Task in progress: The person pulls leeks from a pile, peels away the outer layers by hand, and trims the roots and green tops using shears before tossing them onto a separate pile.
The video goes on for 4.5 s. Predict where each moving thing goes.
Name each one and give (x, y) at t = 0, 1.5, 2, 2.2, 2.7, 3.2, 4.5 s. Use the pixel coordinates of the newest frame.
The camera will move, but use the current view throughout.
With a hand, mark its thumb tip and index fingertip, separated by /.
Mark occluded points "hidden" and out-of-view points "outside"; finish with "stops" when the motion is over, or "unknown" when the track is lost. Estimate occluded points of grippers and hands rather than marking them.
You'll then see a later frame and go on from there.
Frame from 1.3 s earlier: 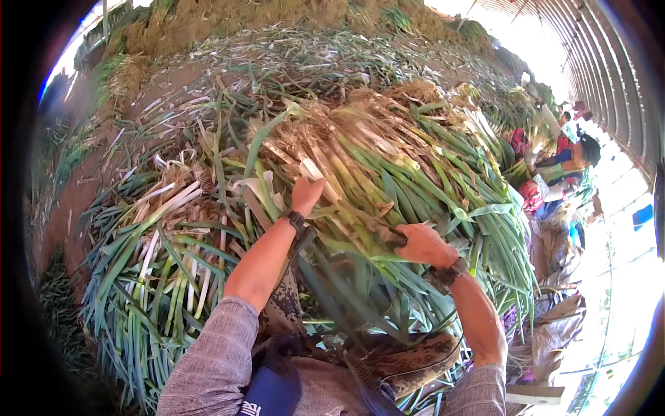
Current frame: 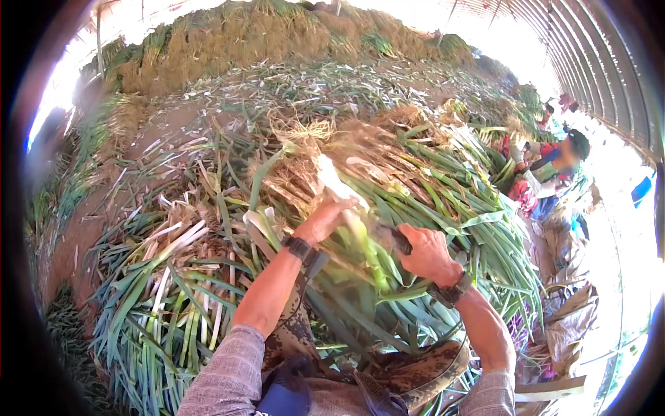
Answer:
black-handled metal trimming tool: (389, 236) (405, 258) (385, 235) (407, 264) (407, 297) (415, 303) (388, 258)
thick leek with white stalk: (350, 214) (341, 224) (350, 233) (319, 206) (91, 153) hidden hidden
slender leek with white stalk: hidden hidden hidden hidden (329, 256) (332, 257) (347, 239)
left hand: (353, 197)/(357, 197) (336, 202)/(340, 208) (342, 208)/(350, 211) (287, 164)/(294, 166) (99, 99)/(82, 92) (322, 240)/(320, 244) (339, 228)/(357, 231)
right hand: (398, 248)/(400, 229) (412, 271)/(417, 258) (401, 247)/(403, 232) (419, 272)/(419, 258) (424, 310)/(421, 295) (436, 313)/(436, 305) (396, 267)/(401, 258)

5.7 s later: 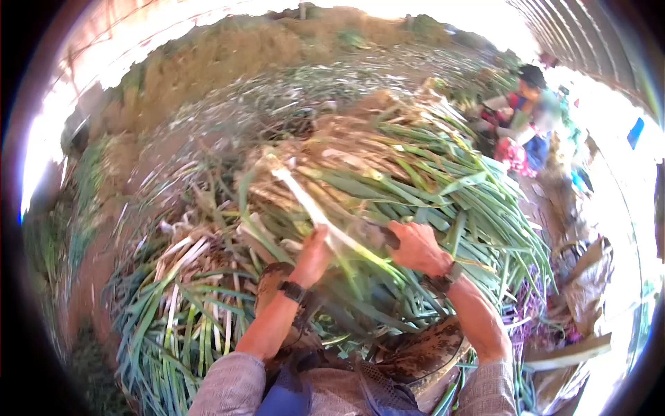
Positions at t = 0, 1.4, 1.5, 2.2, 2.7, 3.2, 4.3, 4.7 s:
black-handled metal trimming tool: (376, 234) (385, 266) (385, 268) (384, 251) (401, 263) (409, 282) (445, 254) (446, 246)
long leafy leek with roots: hidden hidden hidden (320, 209) (329, 218) (312, 239) (256, 158) (307, 129)
left hand: (320, 226)/(326, 224) (452, 268)/(454, 265) (349, 217)/(353, 219) (324, 210)/(325, 216) (337, 222)/(334, 216) (304, 231)/(309, 232) (254, 127)/(261, 136) (278, 89)/(295, 93)
right hand: (390, 244)/(389, 230) (394, 272)/(396, 259) (395, 277)/(397, 266) (395, 263)/(400, 253) (411, 275)/(416, 267) (416, 293)/(422, 282) (452, 266)/(456, 257) (445, 263)/(450, 254)

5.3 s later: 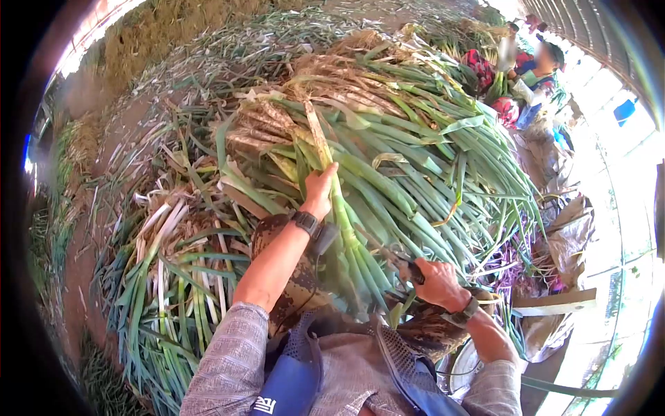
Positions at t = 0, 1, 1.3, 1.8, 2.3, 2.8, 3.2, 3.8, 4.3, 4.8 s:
black-handled metal trimming tool: (403, 265) (386, 258) (382, 260) (390, 249) (398, 226) (379, 204) (374, 187) (368, 227) (370, 242) (374, 244)
long leafy leek with roots: (336, 196) (329, 205) (326, 212) (322, 210) (304, 172) (300, 159) (329, 158) (276, 161) (302, 180) (298, 176)
left hand: (336, 160)/(333, 167) (332, 198)/(317, 192) (333, 220)/(319, 219) (324, 211)/(325, 205) (296, 151)/(303, 146) (299, 134)/(295, 131) (322, 148)/(332, 148) (258, 134)/(262, 138) (292, 159)/(297, 159) (283, 147)/(298, 152)
right hand: (413, 274)/(418, 266) (395, 272)/(403, 261) (392, 271)/(398, 259) (397, 261)/(402, 250) (405, 233)/(412, 219) (385, 216)/(389, 203) (380, 202)/(387, 188) (380, 236)/(385, 225) (379, 254)/(384, 240) (383, 257)/(388, 242)

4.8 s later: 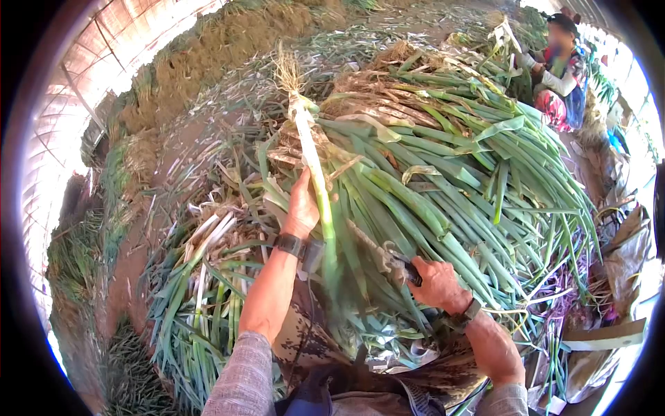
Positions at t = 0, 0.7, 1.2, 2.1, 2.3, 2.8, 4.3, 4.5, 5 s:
black-handled metal trimming tool: (399, 265) (403, 280) (393, 285) (395, 281) (397, 282) (400, 276) (399, 265) (401, 253) (394, 242)
long leafy leek with roots: (321, 192) (348, 211) (318, 210) (328, 206) (331, 206) (336, 203) (347, 206) (343, 200) (356, 206)
left hand: (305, 163)/(320, 168) (356, 189)/(354, 195) (317, 177)/(319, 186) (327, 176)/(326, 178) (324, 172)/(326, 176) (346, 173)/(336, 174) (355, 194)/(347, 188) (351, 183)/(349, 182) (360, 195)/(363, 191)
right hand: (408, 279)/(414, 263) (413, 291)/(420, 278) (406, 297)/(410, 281) (408, 295)/(413, 283) (409, 295)/(415, 281) (412, 292)/(419, 278) (409, 278)/(416, 264) (411, 269)/(418, 257) (404, 254)/(413, 243)

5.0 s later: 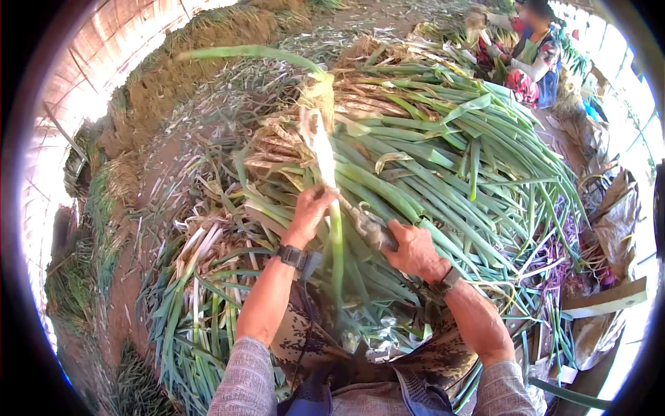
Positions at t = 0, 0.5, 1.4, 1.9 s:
black-handled metal trimming tool: (373, 230) (380, 217) (381, 217) (385, 221)
long leafy leek with roots: (332, 200) (330, 202) (317, 230) (317, 219)
left hand: (335, 188)/(338, 185) (330, 189)/(334, 189) (302, 189)/(319, 221) (307, 200)/(323, 212)

